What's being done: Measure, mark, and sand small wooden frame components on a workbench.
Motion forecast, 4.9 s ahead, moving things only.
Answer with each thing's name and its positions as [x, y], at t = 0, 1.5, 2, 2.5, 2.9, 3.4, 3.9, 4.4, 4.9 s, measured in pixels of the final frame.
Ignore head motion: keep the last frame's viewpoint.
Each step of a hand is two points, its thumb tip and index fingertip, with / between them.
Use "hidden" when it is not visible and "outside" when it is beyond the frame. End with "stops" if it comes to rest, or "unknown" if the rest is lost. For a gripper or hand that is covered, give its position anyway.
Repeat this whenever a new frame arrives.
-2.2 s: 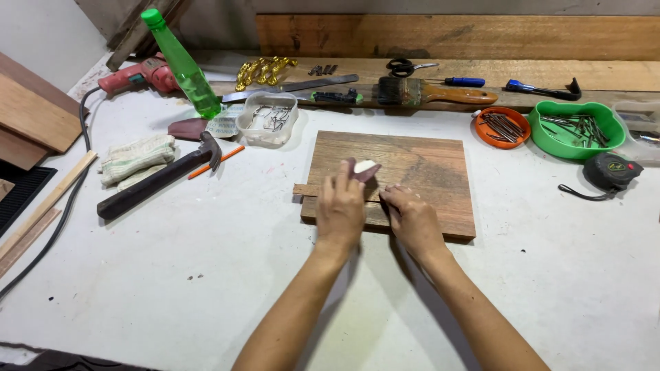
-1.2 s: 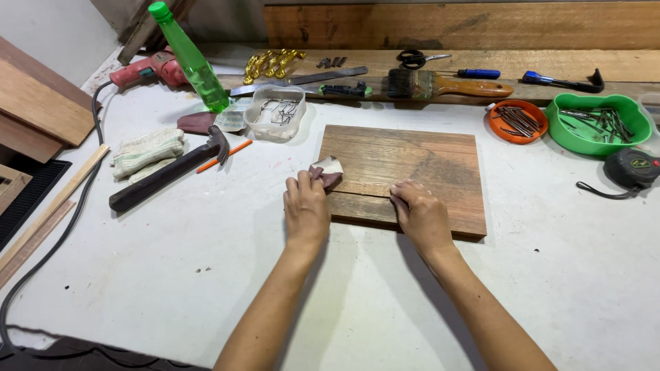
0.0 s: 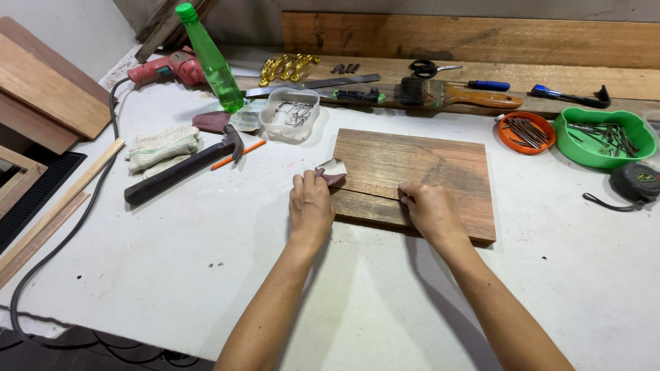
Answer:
short thin wooden strip: [363, 189] [376, 192] [363, 185] [362, 190] [351, 190] [373, 196] [363, 195] [297, 200] [189, 236]
folded maroon sandpaper: [331, 173] [360, 159] [329, 165] [335, 171] [392, 183] [365, 176] [334, 179] [287, 187] [187, 225]
left hand: [318, 194]/[321, 188] [355, 184]/[353, 174] [320, 187]/[322, 176] [325, 194]/[327, 185] [377, 204]/[377, 193] [351, 195]/[356, 191] [321, 200]/[325, 191] [283, 206]/[278, 191] [189, 247]/[178, 231]
right hand: [404, 197]/[399, 191] [406, 191]/[401, 195] [403, 190]/[399, 194] [404, 193]/[403, 199] [402, 205]/[394, 201] [396, 204]/[396, 207] [396, 205]/[400, 208] [320, 197]/[318, 195] [214, 226]/[205, 218]

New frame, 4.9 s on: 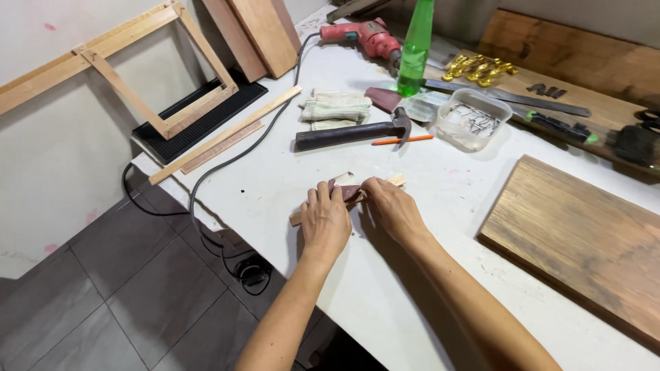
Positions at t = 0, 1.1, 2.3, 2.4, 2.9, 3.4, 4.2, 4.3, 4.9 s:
folded maroon sandpaper: [345, 189] [335, 192] [353, 182] [375, 173] [341, 193] [337, 184] [327, 192] [353, 179] [348, 183]
left hand: [340, 208]/[336, 190] [318, 215]/[312, 188] [313, 218]/[315, 207] [314, 218]/[314, 207] [313, 218]/[314, 207] [316, 218]/[316, 210] [320, 214]/[317, 208] [319, 211]/[317, 209] [318, 215]/[318, 203]
right hand: [372, 200]/[370, 190] [342, 219]/[343, 193] [356, 210]/[342, 189] [368, 195]/[362, 176] [334, 220]/[339, 201] [344, 210]/[336, 193] [339, 215]/[331, 195] [362, 204]/[358, 189] [361, 206]/[354, 189]

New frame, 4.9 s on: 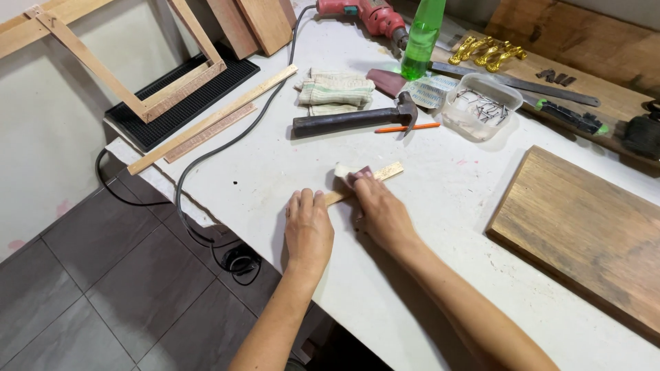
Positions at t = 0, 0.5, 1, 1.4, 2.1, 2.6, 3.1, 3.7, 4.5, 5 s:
short thin wooden strip: [348, 191] [365, 186] [347, 192] [347, 192] [350, 197] [364, 191] [360, 190] [354, 193] [350, 197] [360, 194]
folded maroon sandpaper: [353, 176] [339, 178] [402, 160] [361, 173] [366, 181] [336, 192] [333, 190] [338, 185] [353, 185] [335, 194]
left hand: [320, 211]/[319, 198] [318, 209]/[324, 205] [318, 205]/[323, 203] [318, 205]/[321, 204] [320, 212]/[326, 207] stops
right hand: [365, 202]/[359, 183] [355, 206]/[348, 177] [406, 184]/[405, 177] [372, 200]/[367, 179] [381, 204]/[380, 195] [353, 212]/[343, 194] [354, 210]/[341, 192] [364, 208]/[345, 187] [370, 203]/[353, 191] [348, 215]/[336, 201]

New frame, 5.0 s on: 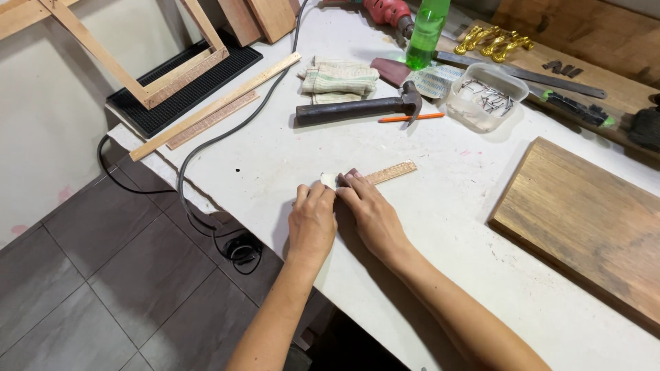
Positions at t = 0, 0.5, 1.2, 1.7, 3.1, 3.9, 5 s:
short thin wooden strip: [365, 180] [353, 184] [353, 188] [366, 178] [463, 195] [536, 215] [603, 254]
folded maroon sandpaper: [339, 180] [357, 165] [353, 173] [355, 167] [424, 161] [505, 164] [559, 197]
left hand: [325, 205]/[332, 197] [324, 204]/[331, 199] [363, 178]/[341, 162] [363, 184]/[346, 156] [407, 181]/[418, 162] [481, 183]/[496, 164] [518, 205]/[544, 194]
right hand: [353, 202]/[341, 188] [383, 195]/[357, 174] [365, 191]/[380, 159] [381, 192]/[369, 173] [469, 209]/[482, 199] [551, 242]/[563, 230] [610, 280]/[627, 268]

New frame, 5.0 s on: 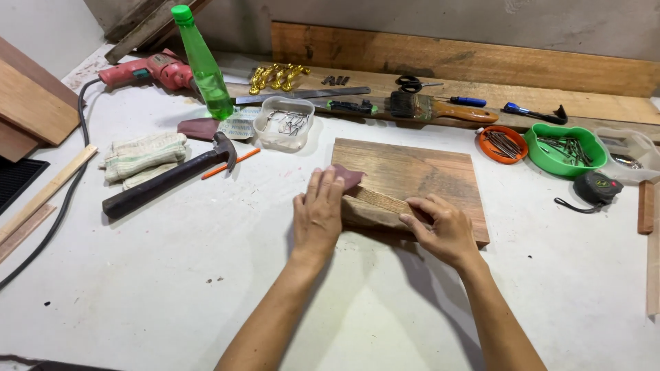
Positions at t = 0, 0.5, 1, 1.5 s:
short thin wooden strip: [390, 203] [412, 202] [430, 202] [450, 209]
folded maroon sandpaper: [348, 178] [427, 194] [446, 197] [421, 183]
left hand: [328, 198]/[338, 181] [404, 209]/[416, 193] [424, 206]/[432, 193] [405, 198]/[412, 185]
right hand: [402, 218]/[408, 204] [431, 218]/[433, 209] [436, 218]/[443, 204] [451, 221]/[457, 202]

